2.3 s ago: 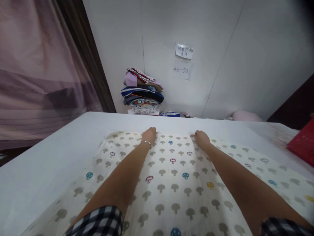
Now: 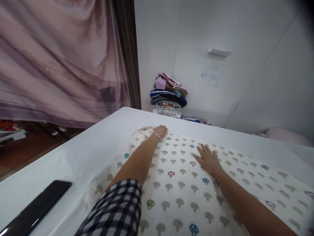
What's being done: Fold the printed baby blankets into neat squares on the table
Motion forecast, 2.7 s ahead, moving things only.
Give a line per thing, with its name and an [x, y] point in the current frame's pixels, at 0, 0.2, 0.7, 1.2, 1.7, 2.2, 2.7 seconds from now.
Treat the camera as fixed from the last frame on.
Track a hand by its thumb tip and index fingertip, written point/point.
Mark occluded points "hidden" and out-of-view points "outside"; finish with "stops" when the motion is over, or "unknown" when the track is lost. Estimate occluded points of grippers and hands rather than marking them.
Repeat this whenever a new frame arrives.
cream mushroom-print baby blanket: [197, 189] [197, 188] [197, 188] [203, 192] [213, 217] [218, 233] [213, 223]
left hand: [163, 132]/[166, 133] [163, 132]/[166, 132] [164, 131]/[165, 126] [152, 173]/[151, 158] [69, 218]/[72, 206] [87, 226]/outside [79, 203]/[82, 196]

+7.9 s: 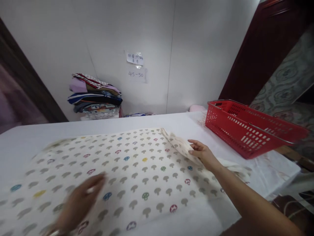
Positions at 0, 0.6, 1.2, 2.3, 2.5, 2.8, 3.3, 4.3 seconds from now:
cream mushroom-print baby blanket: [125, 169] [126, 171] [127, 171] [126, 169] [127, 168] [127, 173] [129, 172] [133, 169]
left hand: [123, 177]/[122, 176] [180, 167]/[180, 167] [181, 166]/[177, 168] [178, 166]/[178, 172] [173, 177]/[174, 175] [173, 186]/[174, 172] [169, 179]/[172, 173] [170, 179]/[172, 173]
right hand: [190, 152]/[188, 142] [183, 164]/[181, 165] [183, 172]/[178, 171] [189, 154]/[187, 156] [200, 128]/[199, 130] [204, 122]/[204, 123] unknown

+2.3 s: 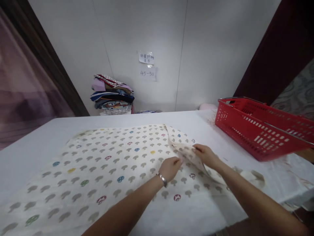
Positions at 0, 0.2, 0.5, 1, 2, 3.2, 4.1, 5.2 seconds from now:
cream mushroom-print baby blanket: [135, 157] [136, 158] [136, 163] [138, 162] [141, 161] [144, 159] [144, 160] [147, 159]
left hand: [183, 160]/[182, 165] [178, 169]/[178, 168] [177, 178]/[179, 165] [174, 171]/[177, 166] [174, 171]/[177, 167] [169, 169]/[169, 158] [169, 171]/[169, 158] [170, 171]/[170, 159]
right hand: [194, 149]/[192, 152] [207, 125]/[207, 128] [213, 120]/[213, 121] unknown

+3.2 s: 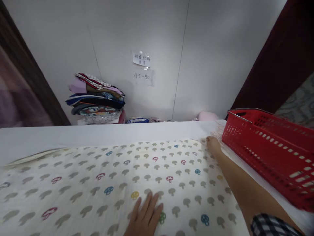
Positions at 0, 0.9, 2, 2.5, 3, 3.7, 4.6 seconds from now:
cream mushroom-print baby blanket: [127, 193] [126, 197] [130, 196] [131, 197] [130, 199] [134, 198] [135, 195]
left hand: [161, 231]/[163, 205] outside/[163, 206] [163, 235]/[164, 206] outside/[164, 208] [133, 161]/[131, 152] [112, 157]/[109, 151] [54, 157]/[50, 158]
right hand: [206, 140]/[204, 139] [184, 143]/[186, 139] [171, 138]/[169, 138] [162, 147]/[160, 141] [163, 148]/[166, 142] [162, 154]/[164, 146] [133, 175]/[137, 161]

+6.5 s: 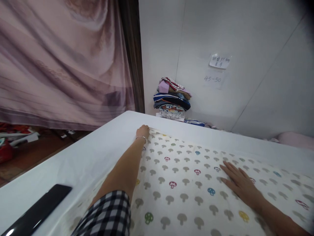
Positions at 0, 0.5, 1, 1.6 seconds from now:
left hand: [148, 130]/[149, 130] [148, 130]/[147, 130] [160, 139]/[154, 132] [158, 141]/[153, 134]

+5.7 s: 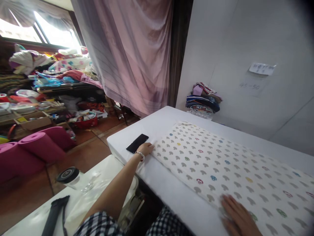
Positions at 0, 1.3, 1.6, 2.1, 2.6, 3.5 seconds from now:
cream mushroom-print baby blanket: [238, 176] [233, 171] [233, 170] [222, 159] stops
left hand: [154, 146]/[153, 149] [172, 139]/[170, 133] [175, 140]/[171, 134] stops
right hand: [220, 217]/[215, 199] [185, 199]/[181, 179] [192, 156]/[189, 152] [187, 123]/[186, 123] [185, 121]/[184, 122] [184, 125]/[182, 124]

